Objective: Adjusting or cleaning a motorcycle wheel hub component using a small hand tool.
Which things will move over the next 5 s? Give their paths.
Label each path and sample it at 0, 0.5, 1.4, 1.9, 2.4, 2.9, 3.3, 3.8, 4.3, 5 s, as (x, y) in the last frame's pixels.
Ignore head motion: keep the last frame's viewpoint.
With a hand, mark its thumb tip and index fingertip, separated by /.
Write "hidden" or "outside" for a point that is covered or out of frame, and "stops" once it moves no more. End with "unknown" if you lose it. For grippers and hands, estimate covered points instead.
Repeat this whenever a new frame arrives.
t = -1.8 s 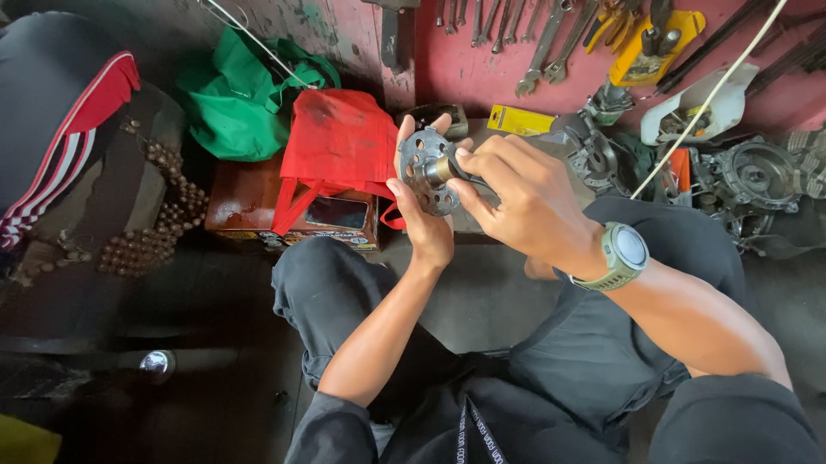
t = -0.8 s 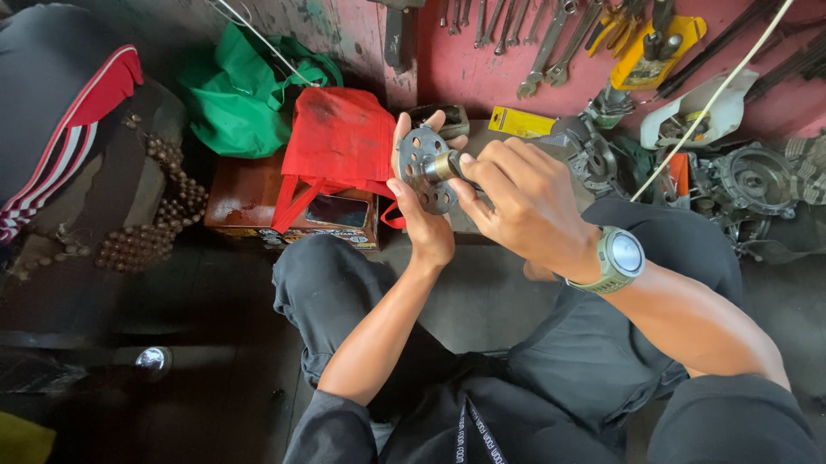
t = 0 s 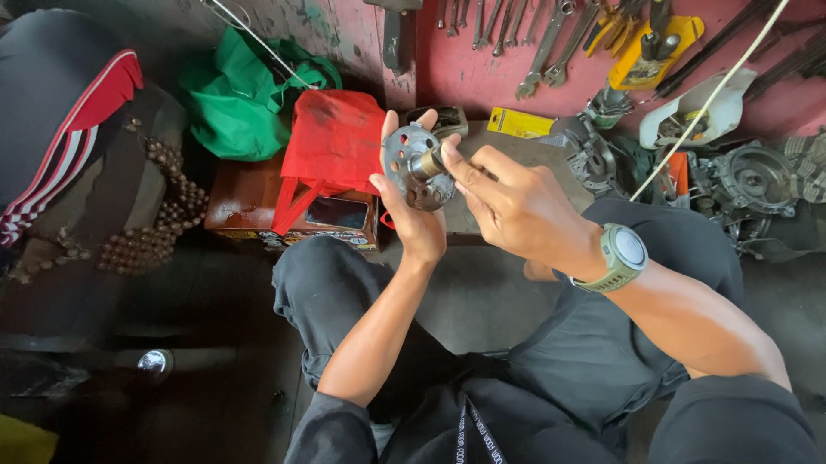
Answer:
left hand: (372, 182)/(388, 118) (382, 179)/(402, 116) (389, 175)/(405, 117) (380, 172)/(399, 111) (387, 178)/(407, 117) (374, 173)/(395, 112) (375, 173)/(398, 112) (374, 178)/(403, 114) (378, 180)/(398, 112) (377, 178)/(395, 112)
right hand: (467, 176)/(436, 145) (463, 171)/(434, 142) (464, 167)/(434, 137) (463, 178)/(433, 146) (463, 168)/(433, 136) (460, 180)/(428, 148) (465, 176)/(432, 143) (466, 172)/(432, 135) (446, 168)/(431, 126) (449, 167)/(437, 142)

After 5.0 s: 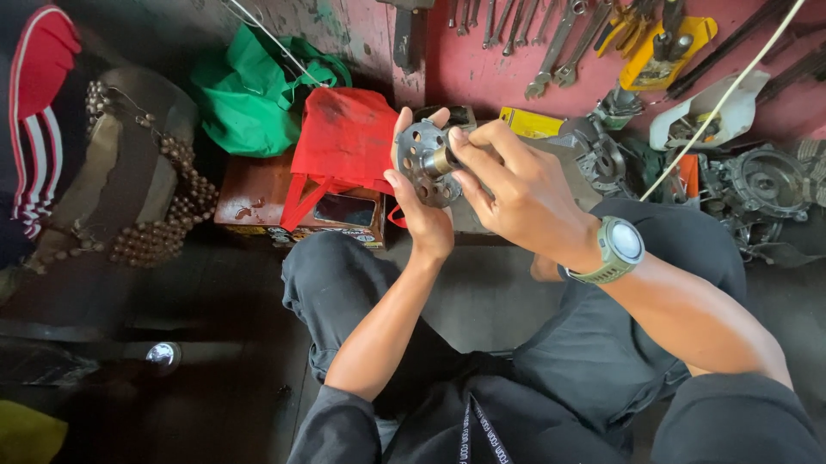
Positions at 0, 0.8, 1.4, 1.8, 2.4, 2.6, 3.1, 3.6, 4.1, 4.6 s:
perforated metal hub disc: (430, 165) (432, 165) (429, 165) (430, 165) (430, 167) (425, 165) (422, 160) (424, 161) (433, 161) (457, 169)
slim flat metal file: (467, 160) (473, 165) (470, 167) (469, 168) (470, 172) (468, 170) (468, 162) (485, 153) (490, 155) (513, 155)
left hand: (386, 176)/(405, 110) (390, 179)/(404, 112) (386, 182)/(401, 114) (386, 183)/(401, 115) (386, 182)/(405, 114) (380, 182)/(398, 114) (370, 171)/(401, 107) (373, 171)/(405, 106) (382, 161)/(421, 105) (411, 163)/(449, 117)
right hand: (459, 165)/(447, 140) (459, 170)/(459, 153) (457, 169)/(456, 151) (453, 167)/(452, 145) (453, 172)/(450, 145) (453, 176)/(443, 142) (472, 187)/(440, 142) (471, 180)/(431, 133) (478, 188)/(451, 134) (499, 189)/(475, 139)

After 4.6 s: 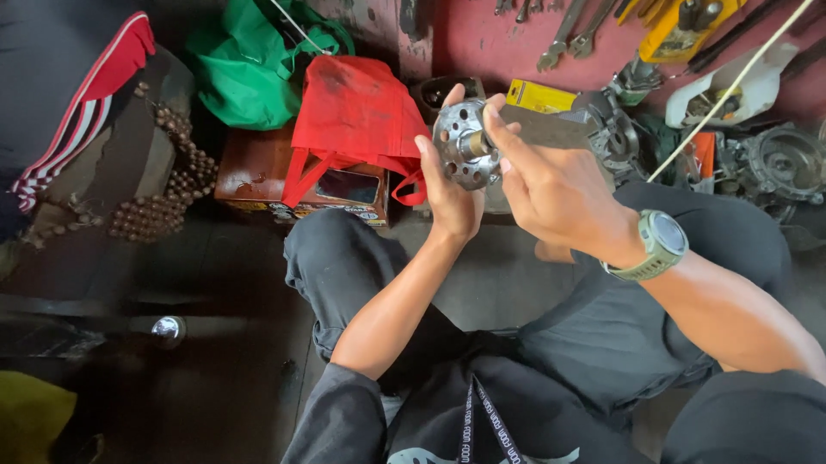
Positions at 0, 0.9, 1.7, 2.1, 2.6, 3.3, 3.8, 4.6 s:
perforated metal hub disc: (469, 144) (466, 143) (487, 155) (492, 159) (490, 157) (487, 155) (483, 155) (480, 155)
slim flat metal file: (529, 129) (537, 132) (537, 107) (544, 149) (542, 146) (561, 131) (560, 131) (555, 125)
left hand: (421, 137)/(462, 88) (413, 134)/(455, 85) (429, 140)/(492, 90) (441, 152)/(500, 97) (443, 155)/(504, 98) (440, 152)/(495, 94) (436, 157)/(489, 94) (442, 165)/(484, 95)
right hand: (512, 165)/(490, 111) (512, 189)/(490, 134) (564, 124)/(550, 101) (553, 151)/(526, 144) (562, 163)/(534, 160) (544, 161)/(530, 147) (539, 156)/(520, 146) (535, 159)/(505, 147)

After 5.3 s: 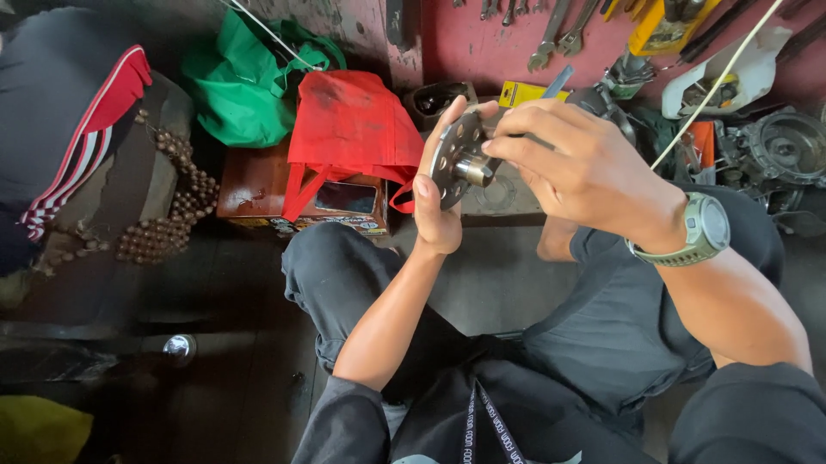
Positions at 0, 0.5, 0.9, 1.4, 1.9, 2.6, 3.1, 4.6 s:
slim flat metal file: (529, 121) (521, 127) (522, 124) (529, 109) (517, 120) (526, 110) (514, 122) (509, 117)
right hand: (518, 161)/(491, 143) (515, 166)/(486, 150) (519, 160)/(488, 149) (512, 161)/(486, 148) (511, 178)/(479, 165) (513, 160)/(484, 146) (502, 174)/(478, 163) (495, 174)/(469, 157)

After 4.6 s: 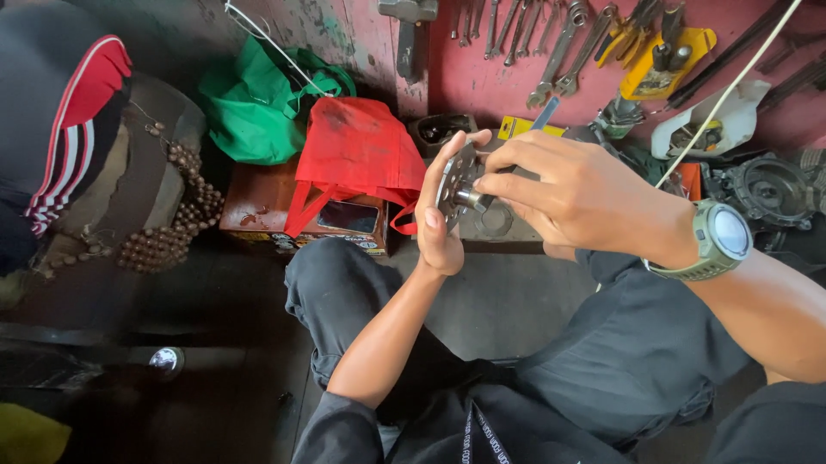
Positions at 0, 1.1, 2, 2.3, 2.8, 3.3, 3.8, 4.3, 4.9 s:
slim flat metal file: (521, 148) (523, 140) (521, 144) (516, 151) (528, 140) (520, 154) (528, 145) (539, 157) (562, 145)
left hand: (434, 207)/(463, 136) (434, 209)/(464, 137) (436, 211)/(466, 138) (438, 212)/(466, 137) (438, 210)/(467, 137) (438, 208)/(465, 136) (432, 210)/(466, 138) (432, 203)/(469, 136) (412, 195)/(465, 136)
right hand: (506, 200)/(483, 183) (512, 196)/(483, 183) (517, 198)/(483, 188) (522, 207)/(480, 192) (519, 199)/(489, 183) (512, 210)/(480, 198) (519, 205)/(484, 189) (521, 206)/(486, 190) (533, 188)/(506, 171)

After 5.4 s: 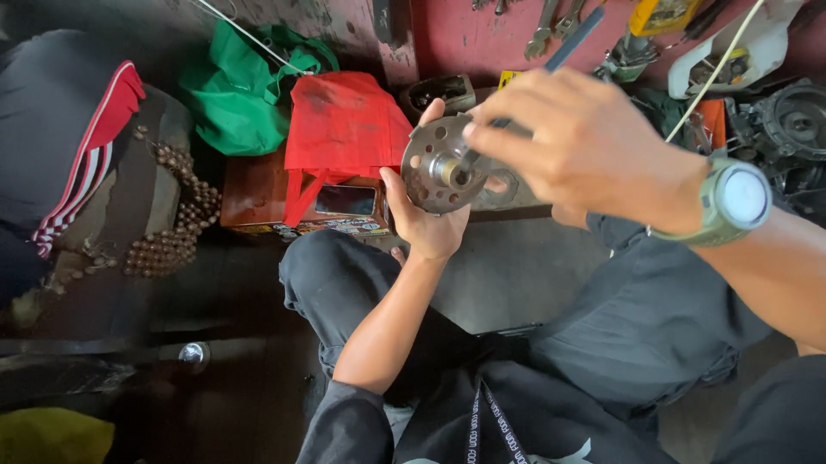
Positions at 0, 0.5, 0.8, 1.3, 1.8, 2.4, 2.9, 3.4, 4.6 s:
slim flat metal file: (532, 90) (521, 96) (527, 87) (520, 89) (516, 89) (520, 83) (512, 97) (517, 88) (530, 72)
left hand: (383, 167)/(439, 103) (377, 158)/(437, 99) (380, 156)/(440, 100) (384, 154)/(446, 100) (380, 153)/(445, 99) (382, 160)/(453, 101) (395, 167)/(453, 96) (393, 159)/(444, 94) (388, 148)/(452, 95)
right hand: (510, 141)/(476, 128) (504, 149)/(470, 132) (509, 141)/(476, 128) (498, 156)/(470, 136) (500, 158)/(468, 135) (503, 154)/(471, 131) (501, 167)/(465, 147) (510, 156)/(469, 137) (507, 136)/(478, 115)

